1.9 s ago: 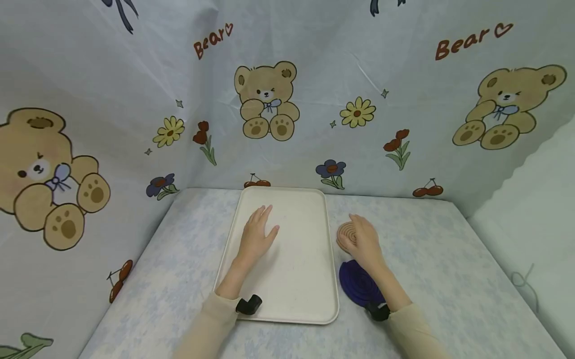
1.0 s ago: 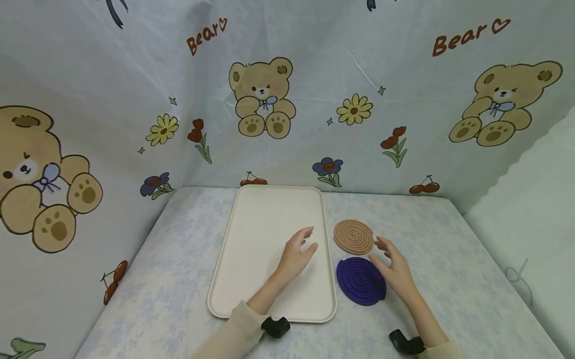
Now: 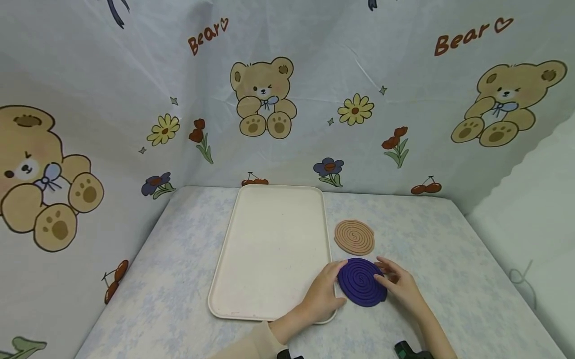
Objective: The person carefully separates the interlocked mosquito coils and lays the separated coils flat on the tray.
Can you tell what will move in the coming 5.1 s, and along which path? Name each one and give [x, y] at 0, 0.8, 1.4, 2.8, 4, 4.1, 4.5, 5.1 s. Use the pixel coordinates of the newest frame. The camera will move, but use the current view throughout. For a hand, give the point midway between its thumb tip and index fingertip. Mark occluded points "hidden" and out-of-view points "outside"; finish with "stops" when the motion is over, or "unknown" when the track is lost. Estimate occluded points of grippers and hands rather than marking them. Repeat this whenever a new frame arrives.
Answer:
purple mosquito coil: [362, 281] [365, 284] [370, 279] [297, 218] [297, 205] stops
purple mosquito coil: [362, 281] [365, 284] [370, 279] [297, 218] [298, 205] stops
left hand: [351, 281] [351, 281] [352, 276] [280, 209] [295, 212] [299, 213] [305, 217] [301, 221]
right hand: [380, 267] [382, 265] [386, 263] [322, 208] [307, 211] [308, 209] [310, 207] [305, 212]

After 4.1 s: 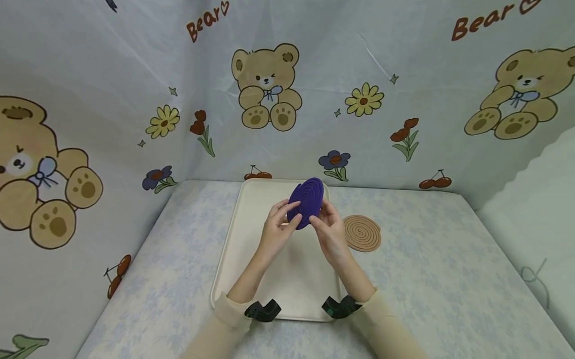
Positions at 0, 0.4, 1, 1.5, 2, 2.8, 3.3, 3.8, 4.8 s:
purple mosquito coil: [305, 202] [304, 200] [302, 202] [302, 203] [305, 200] [275, 191] [271, 191] [266, 193] [262, 213]
purple mosquito coil: [305, 202] [305, 200] [305, 202] [304, 203] [311, 198] [318, 195] [318, 197] [317, 198] [313, 202]
left hand: [304, 210] [310, 214] [306, 218] [305, 220] [305, 215] [262, 190] [254, 189] [250, 192] [249, 212]
right hand: [314, 206] [316, 203] [310, 209] [311, 210] [314, 208] [335, 194] [343, 195] [343, 196] [336, 201]

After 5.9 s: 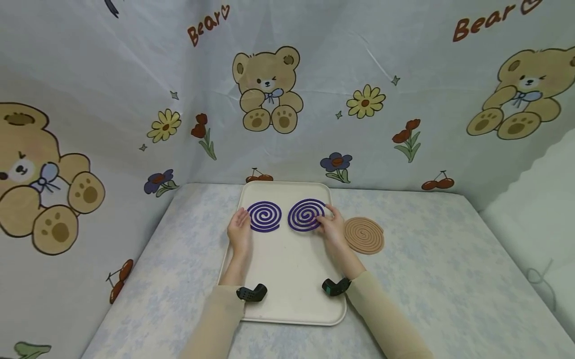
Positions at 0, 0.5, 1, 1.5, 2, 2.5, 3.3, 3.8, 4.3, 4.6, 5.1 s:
tan interlocked mosquito coils: [364, 235] [364, 235] [364, 235] [364, 235] [364, 235] [364, 235] [368, 237] [370, 239] [375, 233] [362, 228] [331, 221]
left hand: [248, 213] [249, 213] [250, 213] [263, 212] [314, 215] [353, 223] [359, 227] [361, 229] [359, 231] [344, 225] [314, 217]
right hand: [325, 211] [328, 212] [337, 213] [358, 212] [383, 216] [394, 228] [393, 230] [393, 230] [395, 223] [384, 218] [351, 214]

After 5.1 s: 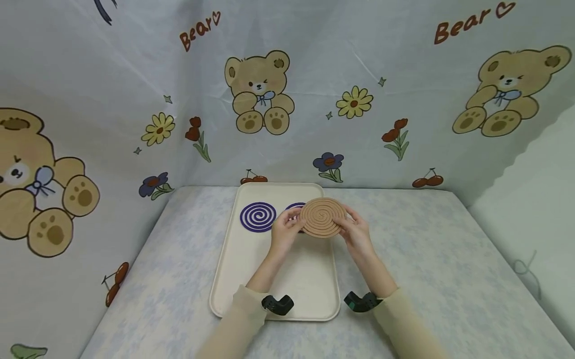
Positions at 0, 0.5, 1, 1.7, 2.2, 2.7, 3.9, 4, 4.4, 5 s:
tan interlocked mosquito coils: [323, 217] [306, 222] [304, 218] [300, 215] [301, 217] [304, 217] [303, 224] [303, 224] [304, 224] [305, 230]
left hand: [307, 216] [302, 231] [306, 231] [306, 230] [305, 232] [302, 229] [293, 221] [291, 220] [289, 221] [297, 230]
right hand: [342, 212] [325, 214] [320, 213] [313, 220] [311, 221] [317, 216] stops

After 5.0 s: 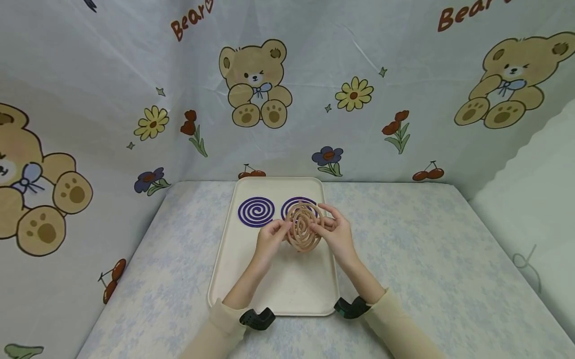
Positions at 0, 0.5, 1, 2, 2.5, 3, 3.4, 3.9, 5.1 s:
tan interlocked mosquito coils: [304, 226] [303, 229] [302, 227] [301, 225] [305, 218] [308, 220] [302, 214] [295, 203] [296, 221]
left hand: [295, 226] [297, 232] [294, 222] [293, 223] [292, 219] [294, 217] [285, 211] [285, 213] [287, 226]

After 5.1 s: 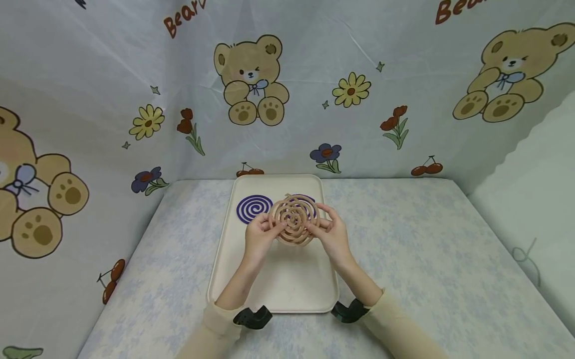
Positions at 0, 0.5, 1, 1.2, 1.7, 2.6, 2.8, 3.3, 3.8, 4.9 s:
tan interlocked mosquito coils: [294, 219] [300, 224] [303, 228] [305, 228] [306, 227] [294, 214] [292, 215] [294, 221] stops
left hand: [285, 224] [292, 229] [296, 223] [298, 225] [299, 225] [281, 212] [278, 210] [278, 216] stops

